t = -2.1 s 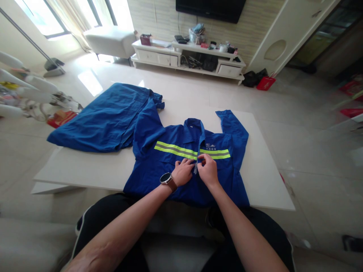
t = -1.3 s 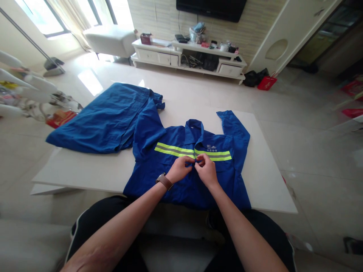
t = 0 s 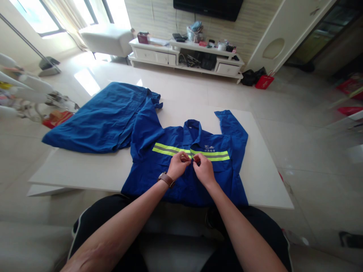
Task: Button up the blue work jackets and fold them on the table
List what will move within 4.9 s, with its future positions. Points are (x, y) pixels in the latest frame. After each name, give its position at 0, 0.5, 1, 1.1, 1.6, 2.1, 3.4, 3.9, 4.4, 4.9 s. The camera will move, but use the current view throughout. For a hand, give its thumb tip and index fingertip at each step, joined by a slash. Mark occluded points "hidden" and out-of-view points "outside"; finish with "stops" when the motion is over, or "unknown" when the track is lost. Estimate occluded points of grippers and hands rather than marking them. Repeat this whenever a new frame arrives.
left hand: (192, 162)/(188, 160) (195, 161)/(190, 160) (193, 162)/(191, 166) (193, 162)/(191, 166) stops

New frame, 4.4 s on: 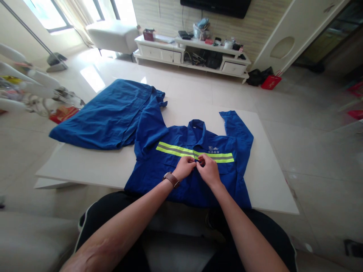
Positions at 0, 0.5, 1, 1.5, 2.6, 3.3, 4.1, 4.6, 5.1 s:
left hand: (197, 164)/(196, 164) (194, 165)/(195, 163) (189, 164)/(192, 158) (189, 169)/(187, 156) (188, 171)/(191, 159) (190, 171)/(193, 158) (192, 174)/(198, 163) (190, 174)/(197, 162) (188, 179)/(193, 166)
right hand: (198, 163)/(197, 161) (196, 163)/(196, 161) (194, 167)/(193, 160) (199, 173)/(199, 161) (201, 172)/(201, 161) (198, 171)/(198, 159) stops

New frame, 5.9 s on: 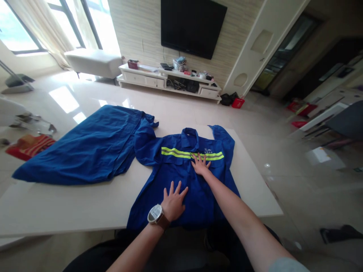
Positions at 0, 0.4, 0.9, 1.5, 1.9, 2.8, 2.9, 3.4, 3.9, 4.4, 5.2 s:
blue work jacket with yellow reflective stripe: (187, 174) (186, 170) (188, 173) (189, 173) (188, 173) (190, 174) (190, 174) (194, 176) (197, 171) (198, 174) (197, 158)
left hand: (183, 207)/(188, 187) (179, 203)/(185, 185) (181, 202)/(186, 186) (181, 201)/(186, 185) (181, 200)/(186, 185) (183, 192)/(186, 178) (184, 193)/(187, 178) (184, 202)/(187, 183) (176, 198)/(181, 182) (175, 202)/(176, 188) (178, 203)/(182, 189)
right hand: (191, 161)/(193, 154) (208, 148)/(208, 143) (237, 161)/(236, 163) (247, 164)/(242, 155) (254, 169)/(250, 167) (258, 162)/(260, 162) (268, 157)/(267, 156) (253, 186)/(256, 180) (211, 178)/(208, 165) (207, 178)/(204, 170) (194, 152)/(195, 146)

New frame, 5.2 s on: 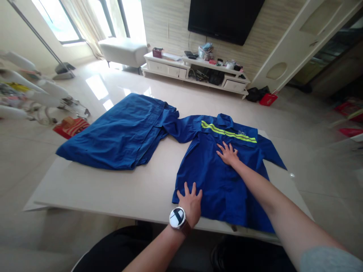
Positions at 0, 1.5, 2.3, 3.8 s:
blue work jacket with yellow reflective stripe: (221, 159) (225, 169) (225, 169) (229, 176)
left hand: (198, 206)/(202, 190) (193, 212)/(196, 189) (195, 210)/(197, 189) (203, 227)/(207, 211)
right hand: (217, 151)/(217, 144) (245, 205)/(241, 192) (246, 205)/(242, 192) (253, 204)/(248, 192)

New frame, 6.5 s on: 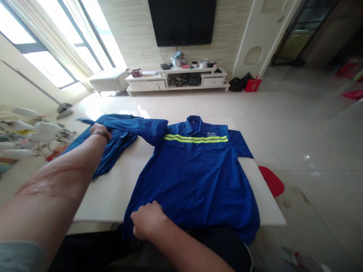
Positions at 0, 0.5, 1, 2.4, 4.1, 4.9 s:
blue work jacket with yellow reflective stripe: (194, 168) (191, 166) (190, 166) (179, 163) (182, 164) (185, 165)
right hand: (134, 231)/(135, 225) (137, 228)/(138, 223) (151, 225)/(149, 204) (196, 177)/(202, 168) (162, 182)/(164, 181) (168, 178)/(169, 177)

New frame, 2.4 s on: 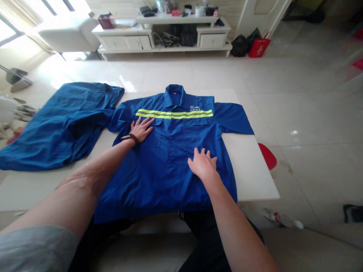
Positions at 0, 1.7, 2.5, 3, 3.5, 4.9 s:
blue work jacket with yellow reflective stripe: (172, 144) (175, 144) (179, 145) (178, 144) (166, 143) (163, 139)
left hand: (153, 127)/(155, 119) (39, 48)/(8, 12) (137, 134)/(144, 127) (134, 133)/(136, 124) (126, 136)/(126, 127) (171, 136)/(174, 126)
right hand: (192, 158)/(198, 149) (152, 166)/(155, 165) (159, 161)/(161, 160) (163, 164)/(165, 160) (165, 164)/(167, 161) (166, 163)/(169, 160)

